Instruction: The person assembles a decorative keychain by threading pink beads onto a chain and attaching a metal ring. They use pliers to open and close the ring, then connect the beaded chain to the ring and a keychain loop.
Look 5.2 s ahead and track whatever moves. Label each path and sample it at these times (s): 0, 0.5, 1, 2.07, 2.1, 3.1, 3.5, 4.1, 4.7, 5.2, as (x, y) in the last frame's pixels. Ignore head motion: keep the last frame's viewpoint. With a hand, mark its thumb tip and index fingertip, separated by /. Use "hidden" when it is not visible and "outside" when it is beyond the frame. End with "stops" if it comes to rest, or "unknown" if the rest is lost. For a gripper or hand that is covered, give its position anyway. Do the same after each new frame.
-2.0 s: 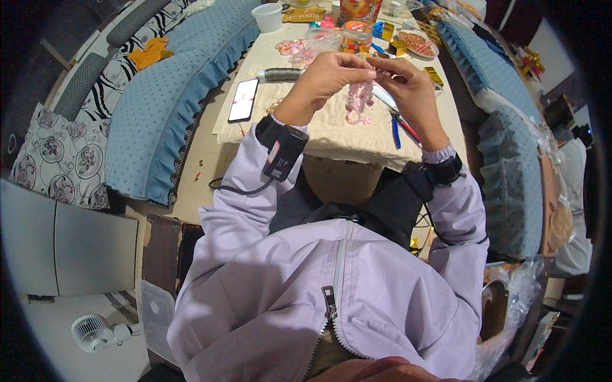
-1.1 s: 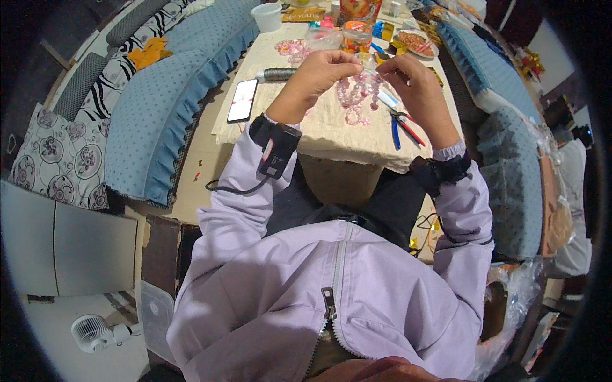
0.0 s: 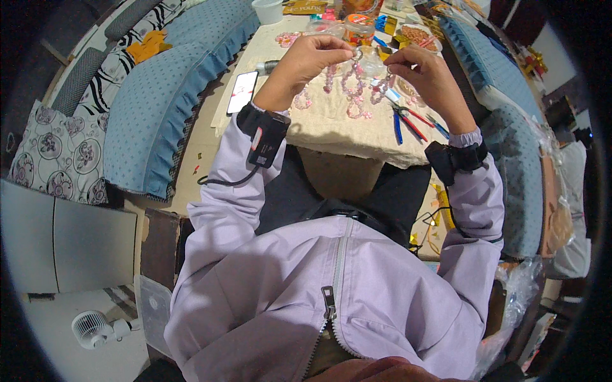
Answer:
pink beaded keychain with gold ring: (382, 87) (381, 86) (383, 86) (385, 96) (384, 96) (394, 89) (393, 89) (387, 93) stops

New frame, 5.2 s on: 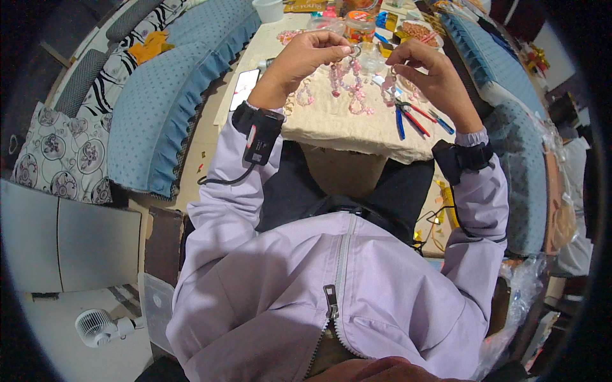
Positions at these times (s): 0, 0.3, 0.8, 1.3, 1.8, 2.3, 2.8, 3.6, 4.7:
pink beaded keychain with gold ring: (346, 74) (345, 75) (345, 74) (346, 76) (344, 86) (331, 96) (312, 89) stops
pink beaded keychain with gold ring: (388, 88) (390, 88) (390, 90) (390, 90) (389, 92) (385, 94) (369, 96) (370, 103) (372, 104)
left hand: (349, 51)/(350, 49) (349, 52)/(349, 50) (348, 53)/(348, 50) (349, 53)/(350, 51) (346, 65)/(347, 63) (336, 85)/(335, 83) (370, 90)/(373, 88) (366, 94)/(366, 94) (372, 96)/(373, 92)
right hand: (399, 68)/(395, 62) (399, 69)/(395, 63) (398, 69)/(394, 63) (397, 69)/(393, 64) (397, 73)/(393, 67) (391, 77)/(388, 71) (377, 82)/(375, 76) (377, 93)/(377, 87) (377, 96)/(376, 100)

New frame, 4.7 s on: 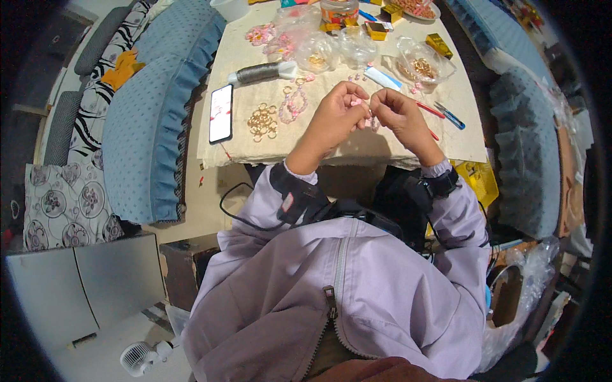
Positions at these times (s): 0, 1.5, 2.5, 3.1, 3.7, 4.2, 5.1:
pink beaded keychain with gold ring: (367, 115) (368, 117) (367, 119) (366, 121) (369, 119) (368, 125) (355, 122)
left hand: (366, 106)/(366, 100) (357, 100)/(360, 102) (365, 106)/(365, 105) (370, 108)/(371, 111) (364, 104)/(369, 107) (368, 109)/(372, 111) (353, 111)/(356, 109)
right hand: (372, 104)/(371, 108) (369, 103)/(368, 106) (373, 103)/(374, 105) (374, 111)/(378, 100) (374, 103)/(376, 99) (376, 112)/(380, 102) (419, 129)/(430, 111)

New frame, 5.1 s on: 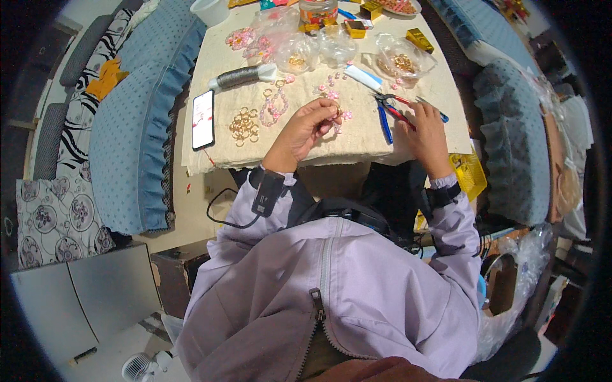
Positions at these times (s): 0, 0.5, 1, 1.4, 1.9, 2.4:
red-handled pliers: (396, 107) (387, 105) (356, 146) (355, 166) (353, 170) (345, 175)
right hand: (402, 125)/(412, 106) (404, 117)/(411, 97) (391, 141)/(385, 108) (393, 146)/(385, 114) (394, 145)/(387, 114) (398, 144)/(391, 113)

